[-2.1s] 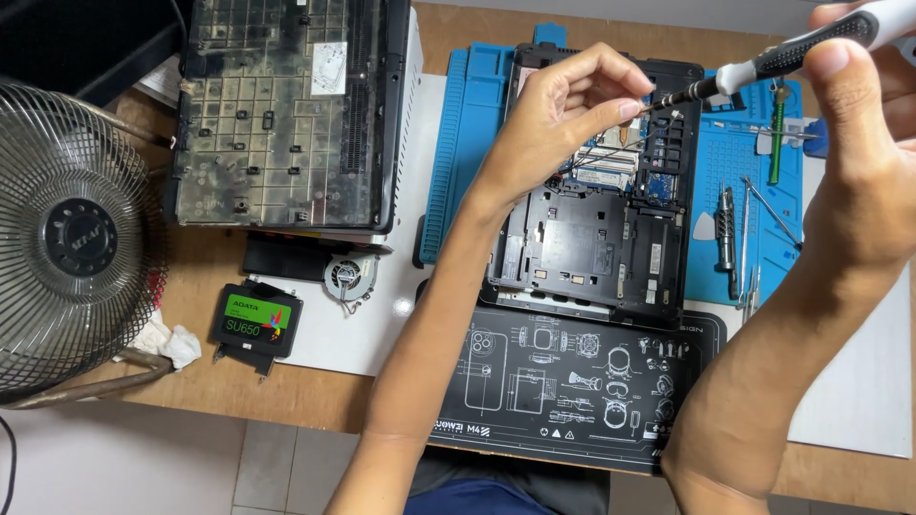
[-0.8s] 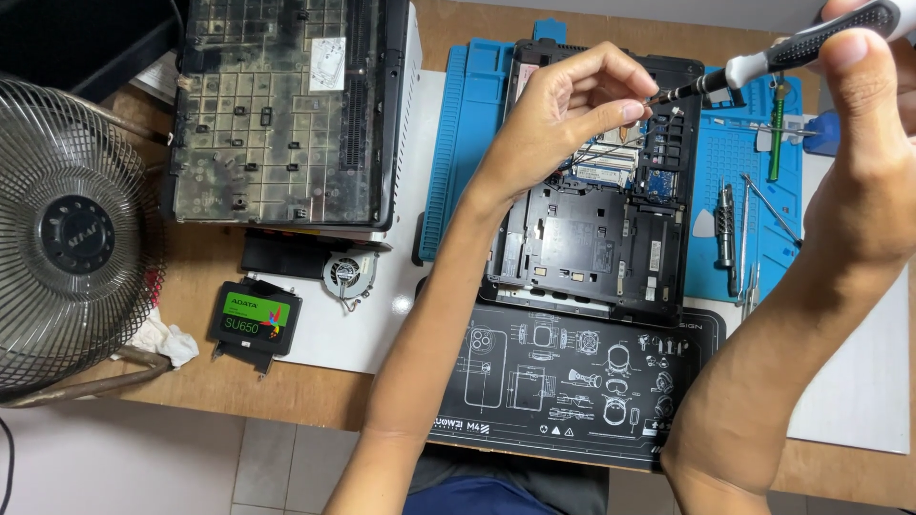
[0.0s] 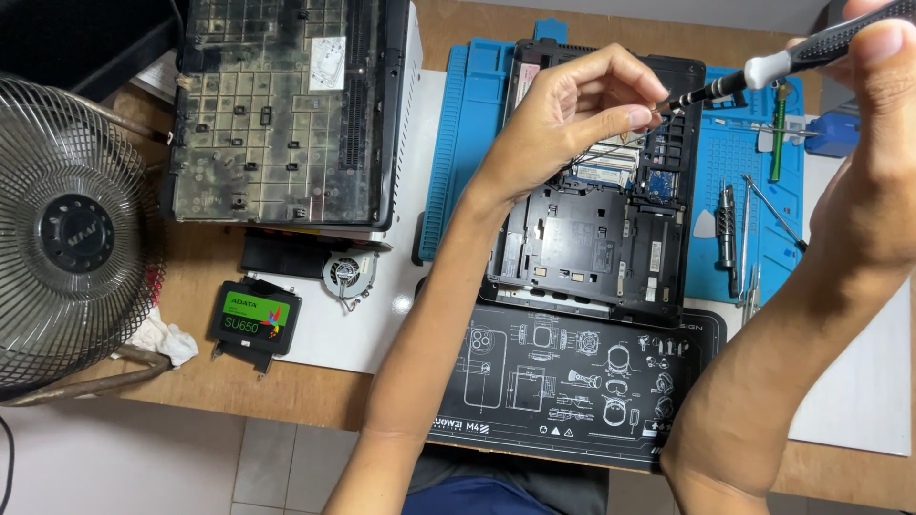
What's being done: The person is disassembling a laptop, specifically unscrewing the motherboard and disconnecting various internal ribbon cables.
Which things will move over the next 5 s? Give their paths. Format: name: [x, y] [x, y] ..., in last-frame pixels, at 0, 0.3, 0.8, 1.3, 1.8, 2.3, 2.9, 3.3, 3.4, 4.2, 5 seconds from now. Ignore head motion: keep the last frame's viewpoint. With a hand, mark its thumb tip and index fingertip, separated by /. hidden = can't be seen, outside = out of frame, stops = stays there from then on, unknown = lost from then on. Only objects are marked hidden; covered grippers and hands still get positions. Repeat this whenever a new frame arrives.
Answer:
black and white precision screwdriver: [780, 64] [779, 63] [778, 62] [750, 64] [642, 46] [628, 49] stops
left hand: [652, 117]/[658, 101] [652, 116]/[657, 100] [652, 116]/[655, 98] [639, 97]/[650, 84] [613, 80]/[621, 77] [597, 81]/[605, 78] [597, 80]/[606, 75] [595, 80]/[604, 76] [595, 79]/[604, 74] [593, 81]/[603, 71] [585, 83]/[602, 81]
right hand: [869, 39]/[858, 3] [875, 29]/[849, 5] [880, 30]/[846, 7] [810, 32]/[879, 2] [624, 60]/[647, 30] [613, 64]/[625, 38] [608, 60]/[625, 33] [607, 63]/[624, 36] [604, 62]/[629, 38] [612, 61]/[659, 26] [616, 59]/[651, 38]

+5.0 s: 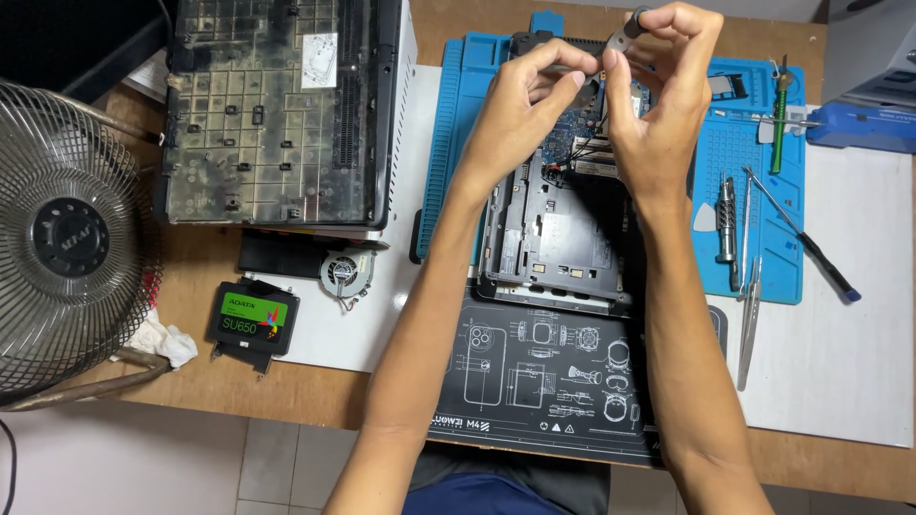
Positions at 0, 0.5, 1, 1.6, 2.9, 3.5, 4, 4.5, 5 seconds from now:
black and white precision screwdriver: [621, 39] [609, 39] [604, 37] [610, 39] [602, 26] [586, 34] [589, 33] [596, 31] [601, 34]
left hand: [582, 74]/[600, 72] [566, 95]/[602, 74] [574, 98]/[603, 74] [580, 99]/[604, 61] [571, 88]/[600, 72] [594, 71]/[577, 62] [591, 67]/[570, 63] [585, 71]/[580, 66] [584, 72]/[584, 65]
right hand: [614, 49]/[649, 27] [603, 59]/[632, 25] [603, 56]/[625, 17] [590, 55]/[636, 21] [631, 59]/outside [614, 72]/[594, 3] [611, 67]/outside [616, 65]/outside [621, 66]/outside

